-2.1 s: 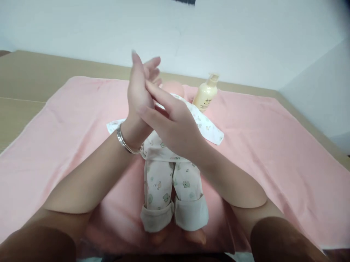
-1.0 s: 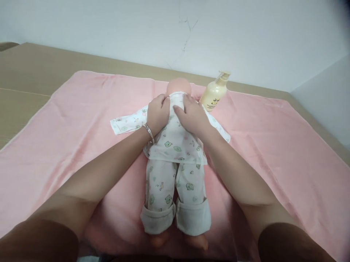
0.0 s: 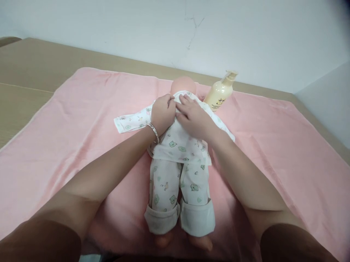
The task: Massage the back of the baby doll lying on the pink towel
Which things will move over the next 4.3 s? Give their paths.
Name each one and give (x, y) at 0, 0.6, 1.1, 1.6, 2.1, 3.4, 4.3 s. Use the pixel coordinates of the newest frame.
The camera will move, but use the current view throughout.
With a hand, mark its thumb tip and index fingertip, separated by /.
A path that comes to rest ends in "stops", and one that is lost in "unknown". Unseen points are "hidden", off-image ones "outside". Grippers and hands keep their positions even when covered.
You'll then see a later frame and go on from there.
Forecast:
left hand: (172, 102)/(177, 104) (171, 99)/(177, 100) (178, 111)/(178, 112) (176, 108)/(174, 112) (179, 103)/(174, 108) (175, 104)/(175, 100) (176, 109)/(177, 102)
right hand: (179, 113)/(176, 101) (177, 116)/(168, 106) (186, 104)/(187, 105) (184, 106)/(186, 107) (186, 109)/(186, 116) (183, 108)/(185, 107) (182, 107)/(183, 103)

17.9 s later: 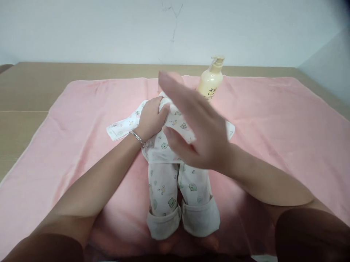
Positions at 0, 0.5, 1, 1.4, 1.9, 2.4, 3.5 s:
right hand: (170, 123)/(152, 94) (171, 108)/(174, 95) (174, 103)/(173, 96) (174, 104)/(173, 102) (175, 108)/(175, 113) (174, 104)/(179, 96) (178, 109)/(179, 115)

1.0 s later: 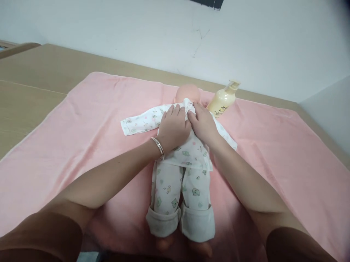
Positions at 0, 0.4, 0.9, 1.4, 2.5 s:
left hand: (186, 120)/(184, 110) (183, 112)/(180, 112) (183, 107)/(179, 113) (180, 109)/(179, 113) (185, 114)/(182, 112)
right hand: (189, 111)/(188, 104) (189, 112)/(187, 110) (190, 116)/(188, 120) (189, 112)/(193, 106) (193, 117)/(191, 122)

